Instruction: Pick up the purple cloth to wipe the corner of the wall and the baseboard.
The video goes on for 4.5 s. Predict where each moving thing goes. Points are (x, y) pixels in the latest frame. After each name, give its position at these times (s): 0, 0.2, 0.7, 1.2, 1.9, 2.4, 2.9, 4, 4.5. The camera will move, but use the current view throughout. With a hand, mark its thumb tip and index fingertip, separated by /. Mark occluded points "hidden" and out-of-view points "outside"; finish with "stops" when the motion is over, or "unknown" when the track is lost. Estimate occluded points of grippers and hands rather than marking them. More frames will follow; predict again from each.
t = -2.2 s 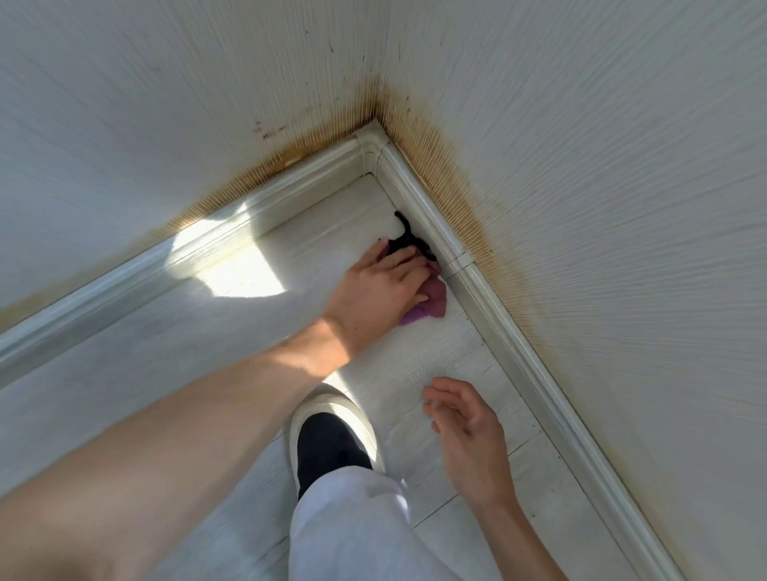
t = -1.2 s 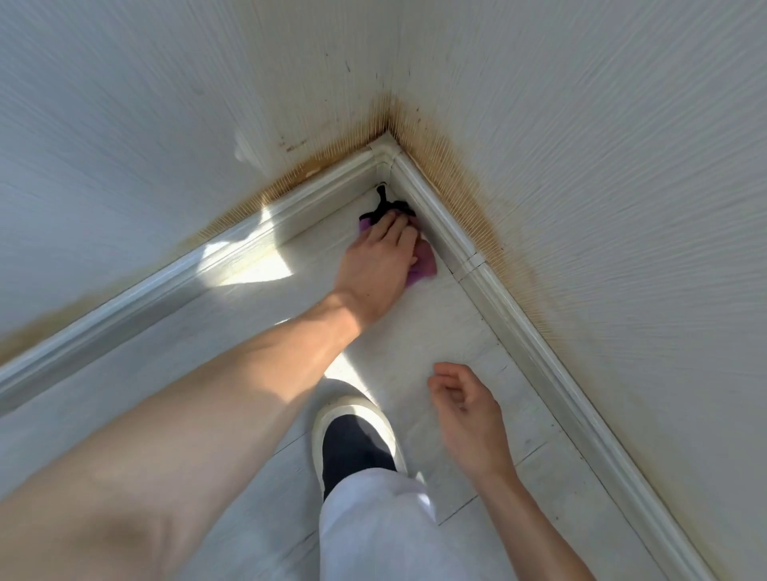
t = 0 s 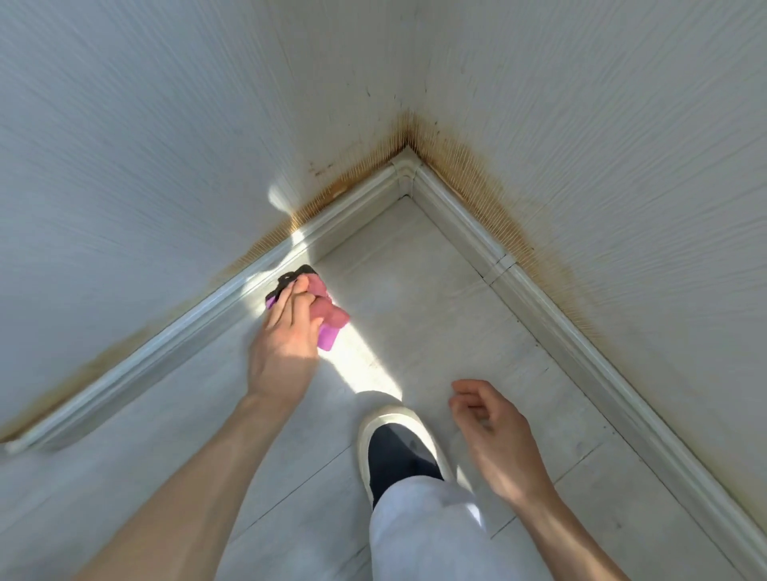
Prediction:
purple cloth with black trim: (316, 307) (343, 283) (414, 208) (422, 175) (431, 165) (435, 163) (443, 204) (419, 176) (446, 231)
left hand: (314, 321)/(304, 291) (347, 298)/(337, 269) (400, 212)/(400, 211) (414, 176)/(411, 182) (417, 184)/(419, 165) (418, 172)/(415, 153) (424, 216)/(437, 192) (403, 198)/(403, 171) (421, 246)/(429, 220)
right hand: (457, 400)/(453, 387) (457, 402)/(452, 389) (457, 401)/(452, 388) (466, 406)/(463, 394) (460, 411)/(454, 401) (468, 398)/(462, 386) (468, 399)/(460, 388) (468, 386)/(461, 376) (468, 389)/(458, 379)

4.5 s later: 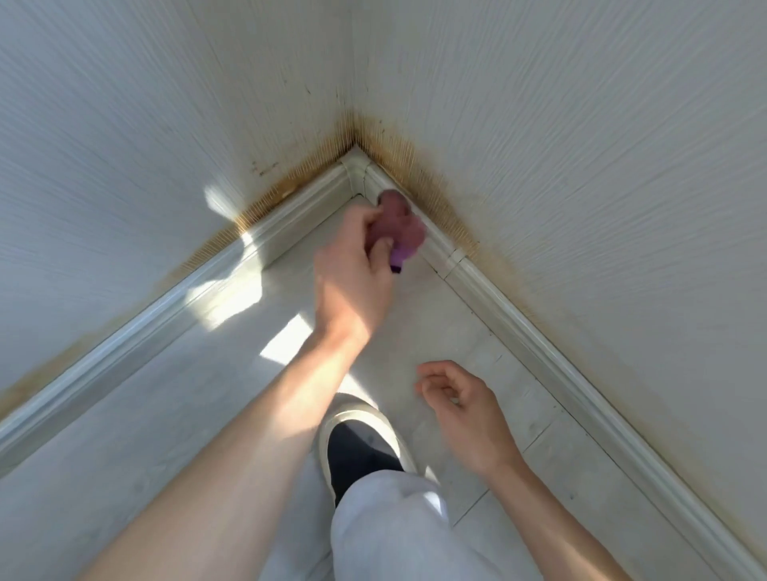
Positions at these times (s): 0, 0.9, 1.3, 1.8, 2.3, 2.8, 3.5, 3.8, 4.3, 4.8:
purple cloth with black trim: (397, 229) (462, 269) (449, 309) (377, 336) (376, 327) (338, 337) (339, 259) (250, 252) (282, 235) (223, 299)
left hand: (372, 244)/(379, 219) (445, 291)/(459, 283) (427, 311)/(434, 291) (339, 295)/(377, 321) (332, 330)/(342, 307) (319, 288)/(323, 286) (269, 397)/(234, 320) (269, 395)/(236, 318) (268, 395)/(236, 319) (268, 397)/(241, 332)
right hand: (427, 383)/(417, 374) (434, 396)/(424, 387) (431, 384)/(418, 380) (398, 315)/(391, 308) (412, 300)/(415, 284) (336, 324)/(333, 302) (352, 235)/(354, 226) (242, 239)/(252, 220) (282, 216)/(281, 206) (220, 284)/(224, 284)

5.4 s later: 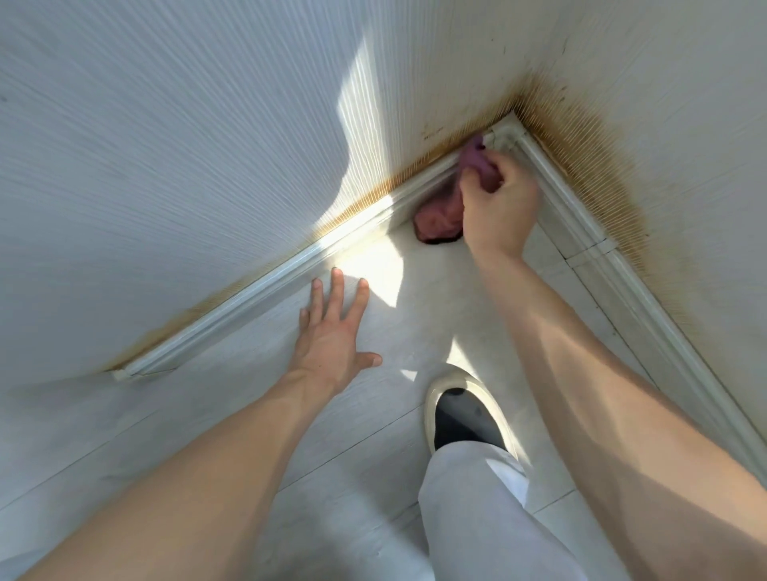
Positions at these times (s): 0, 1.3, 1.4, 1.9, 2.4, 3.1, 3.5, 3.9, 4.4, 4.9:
purple cloth with black trim: (451, 201) (465, 191) (454, 186) (462, 206) (428, 241) (390, 232) (400, 224) (415, 225) (466, 188) (449, 201)
right hand: (466, 173)/(465, 168) (479, 144)/(478, 152) (466, 159)/(466, 164) (453, 155)/(463, 159) (454, 217)/(457, 210) (406, 213)/(411, 203) (410, 207)/(413, 197) (435, 199)/(433, 184) (489, 162)/(486, 146) (476, 172)/(479, 161)

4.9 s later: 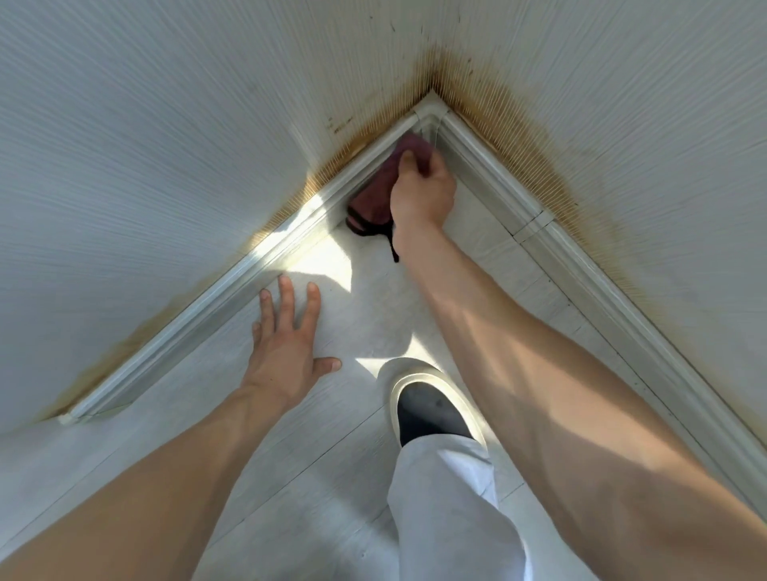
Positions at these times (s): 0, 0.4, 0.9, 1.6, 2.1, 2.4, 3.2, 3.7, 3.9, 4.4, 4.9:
purple cloth with black trim: (383, 192) (384, 190) (401, 184) (395, 176) (391, 193) (348, 225) (313, 247) (361, 211) (345, 223) (363, 209) (404, 178)
right hand: (405, 158)/(408, 146) (401, 162)/(404, 146) (419, 161)/(419, 168) (415, 141)/(416, 143) (399, 150)/(400, 162) (363, 192)/(367, 196) (337, 197)/(334, 215) (351, 200)/(381, 183) (327, 226)/(359, 207) (341, 228)/(371, 193) (397, 178)/(429, 153)

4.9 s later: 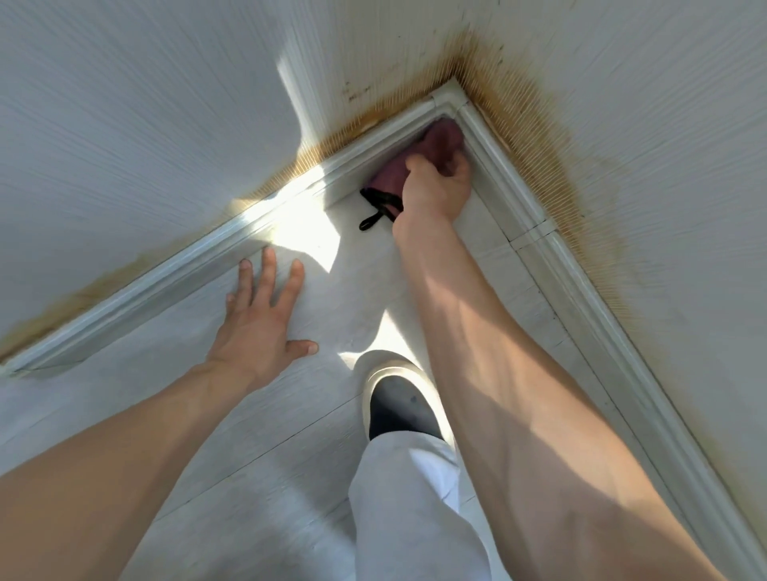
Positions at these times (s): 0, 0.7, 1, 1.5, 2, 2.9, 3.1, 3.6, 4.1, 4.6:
purple cloth with black trim: (411, 164) (404, 172) (411, 171) (373, 185) (353, 190) (280, 254) (424, 207) (442, 242) (422, 216) (357, 247)
right hand: (404, 163)/(440, 143) (411, 179)/(428, 145) (422, 173)/(445, 146) (379, 196)/(401, 165) (350, 195)/(372, 162) (295, 249)/(299, 246) (433, 202)/(424, 184) (426, 273)/(438, 228) (419, 242)/(420, 202) (339, 270)/(331, 226)

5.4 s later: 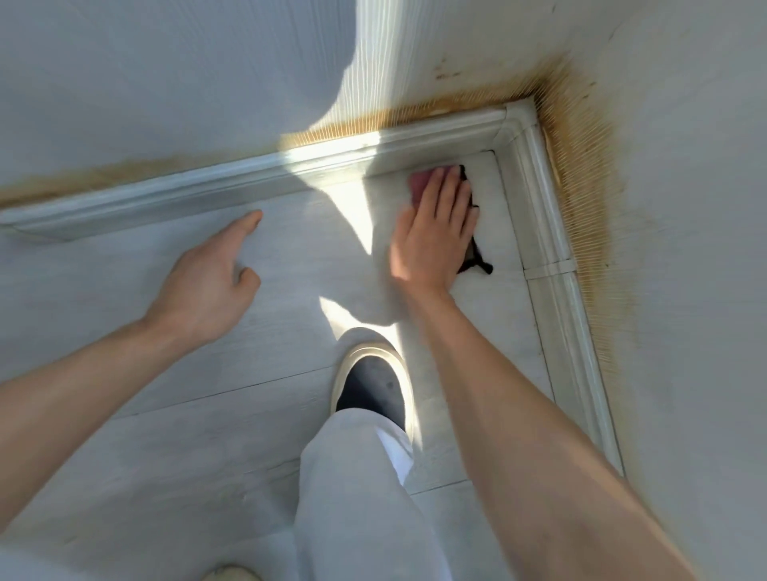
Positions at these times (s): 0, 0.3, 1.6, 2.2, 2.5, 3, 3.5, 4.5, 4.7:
purple cloth with black trim: (441, 208) (315, 240) (437, 278) (463, 239) (358, 286) (343, 244) (475, 196) (499, 160) (515, 138)
left hand: (246, 270)/(256, 212) (247, 272)/(260, 221) (296, 298)/(312, 257) (313, 294)/(327, 255) (316, 290)/(329, 251) (305, 258)/(314, 208) (334, 263)/(344, 215) (339, 264)/(350, 209) (339, 267)/(350, 209)
right hand: (413, 204)/(443, 168) (305, 262)/(287, 222) (416, 299)/(420, 256) (453, 258)/(453, 215) (354, 310)/(325, 281) (316, 282)/(293, 247) (465, 196)/(492, 166) (516, 153)/(530, 135) (520, 147)/(540, 125)

